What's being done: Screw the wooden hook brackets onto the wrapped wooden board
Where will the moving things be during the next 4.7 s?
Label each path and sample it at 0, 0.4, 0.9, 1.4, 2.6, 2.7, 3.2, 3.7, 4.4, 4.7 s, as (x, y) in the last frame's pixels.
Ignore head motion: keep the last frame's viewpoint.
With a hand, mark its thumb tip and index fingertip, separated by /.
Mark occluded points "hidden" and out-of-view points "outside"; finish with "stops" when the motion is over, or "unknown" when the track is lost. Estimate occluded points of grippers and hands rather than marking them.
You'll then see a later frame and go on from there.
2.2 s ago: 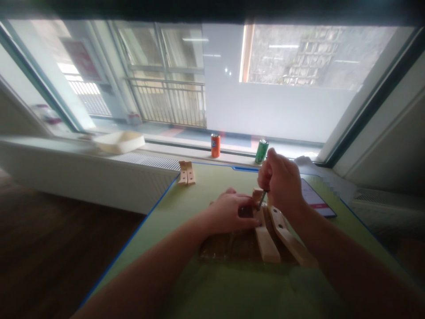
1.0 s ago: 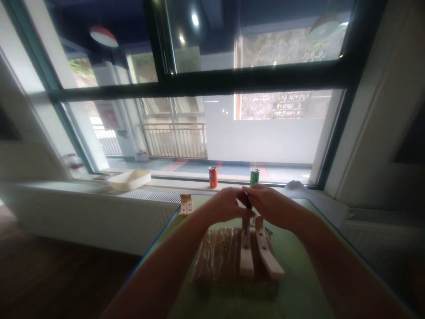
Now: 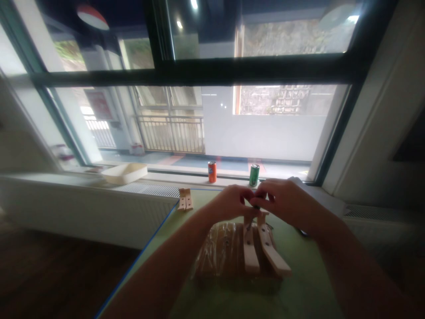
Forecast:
left hand: (259, 213)/(256, 206) (258, 213)/(259, 207) (258, 215)/(258, 209) (260, 215)/(258, 206) (261, 217)/(258, 210) (260, 216)/(258, 212) (262, 220)/(258, 210) (258, 219)/(258, 212) (258, 215)/(259, 215) (257, 216)/(254, 212)

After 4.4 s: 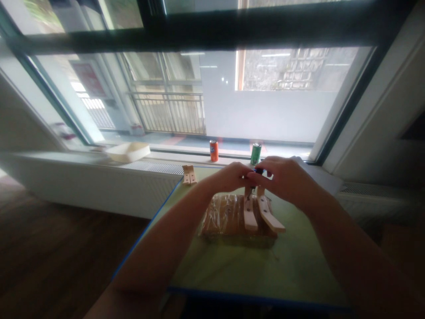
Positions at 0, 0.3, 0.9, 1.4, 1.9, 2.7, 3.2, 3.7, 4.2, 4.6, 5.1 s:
left hand: (258, 185)/(258, 186) (256, 187)/(254, 184) (254, 186)/(256, 182) (256, 189)/(258, 185) (249, 186)/(253, 184) (252, 191)/(254, 192) (251, 187)/(254, 187) (252, 183)/(255, 181) (253, 187)/(256, 188) (250, 185)/(249, 187) (249, 181)/(250, 176)
right hand: (255, 174)/(258, 175) (252, 175)/(261, 177) (252, 177)/(258, 176) (254, 178)/(257, 178) (249, 180)/(253, 178) (249, 179)/(245, 176) (253, 178)/(251, 177) (254, 175)/(246, 170) (252, 176)/(247, 172) (250, 177)/(244, 171) (247, 174)/(254, 173)

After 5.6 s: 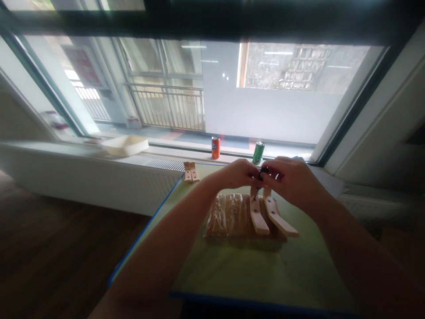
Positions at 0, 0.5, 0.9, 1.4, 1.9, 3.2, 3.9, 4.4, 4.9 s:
left hand: (263, 186)/(260, 186) (264, 186)/(264, 185) (267, 188)/(264, 181) (259, 186)/(265, 183) (261, 183)/(267, 183) (259, 189)/(261, 184) (259, 184)/(262, 178) (259, 186)/(261, 181) (264, 190)/(267, 182)

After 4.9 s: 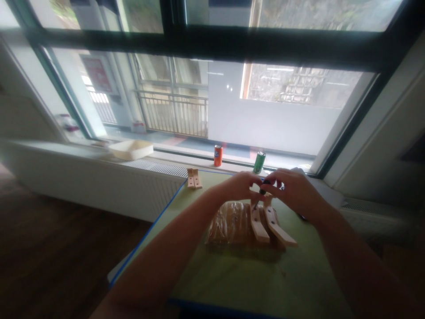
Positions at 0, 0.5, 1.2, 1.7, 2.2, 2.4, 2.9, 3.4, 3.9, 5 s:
left hand: (265, 200)/(268, 192) (261, 200)/(263, 196) (260, 195)/(259, 192) (259, 192)/(262, 191) (261, 195)/(258, 197) (259, 195)/(256, 196) (264, 196)/(263, 193) (264, 196)/(263, 193) (260, 196)/(261, 194) (261, 194)/(260, 193)
right hand: (266, 186)/(265, 184) (261, 192)/(262, 189) (264, 186)/(262, 183) (268, 183)/(257, 179) (263, 188)/(259, 184) (265, 186)/(259, 183) (265, 186)/(270, 191) (260, 186)/(261, 184) (261, 185)/(263, 185) (260, 185)/(257, 180)

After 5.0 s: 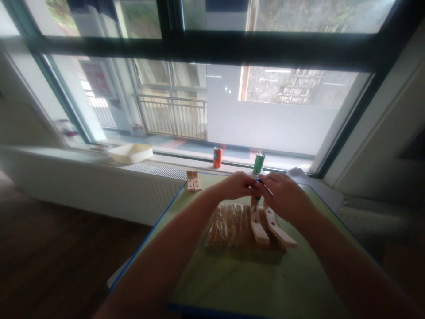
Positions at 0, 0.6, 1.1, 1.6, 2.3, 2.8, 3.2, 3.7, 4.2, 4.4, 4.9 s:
black-handled screwdriver: (258, 188) (267, 191) (328, 180) (306, 212) (289, 237) (292, 231) (297, 223) (283, 208) (289, 204) (287, 206) (286, 207)
small dark screw: hidden hidden hidden hidden hidden hidden (276, 190) (262, 206) hidden hidden hidden
left hand: (259, 195)/(259, 194) (265, 198)/(269, 199) (250, 192)/(248, 173) (252, 201)/(254, 191) (249, 198)/(253, 191) (248, 201)/(254, 192) (248, 201)/(254, 192) (259, 210)/(259, 200) (257, 206)/(255, 207) (260, 214)/(260, 216) (261, 217)/(260, 216)
right hand: (259, 186)/(255, 180) (263, 183)/(270, 185) (323, 168)/(316, 166) unknown

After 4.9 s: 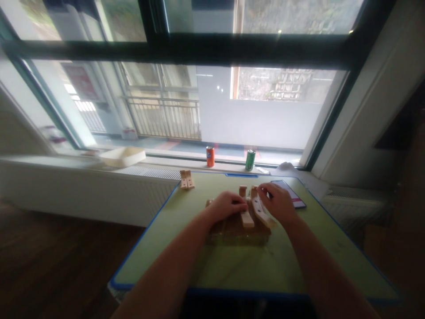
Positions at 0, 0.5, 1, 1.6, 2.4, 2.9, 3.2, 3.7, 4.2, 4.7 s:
black-handled screwdriver: (270, 196) (255, 182) (249, 184) (246, 190) (244, 191) (244, 189) (247, 184) (242, 187) (244, 186) (250, 184)
left hand: (248, 206)/(248, 206) (249, 209)/(249, 209) (249, 211)/(249, 208) (250, 210)/(248, 210) (250, 210)/(246, 211) (250, 206)/(249, 204) (248, 202)/(248, 199) (244, 192)/(243, 189) (246, 195)/(247, 195) (253, 189)/(247, 186)
right hand: (262, 188)/(260, 189) (247, 169)/(243, 163) (248, 159)/(261, 169) (240, 168)/(256, 176) (238, 173)/(252, 176) (235, 170)/(246, 178) (245, 179)/(234, 168) (240, 176)/(228, 171) (239, 175)/(241, 179) (245, 173)/(254, 176)

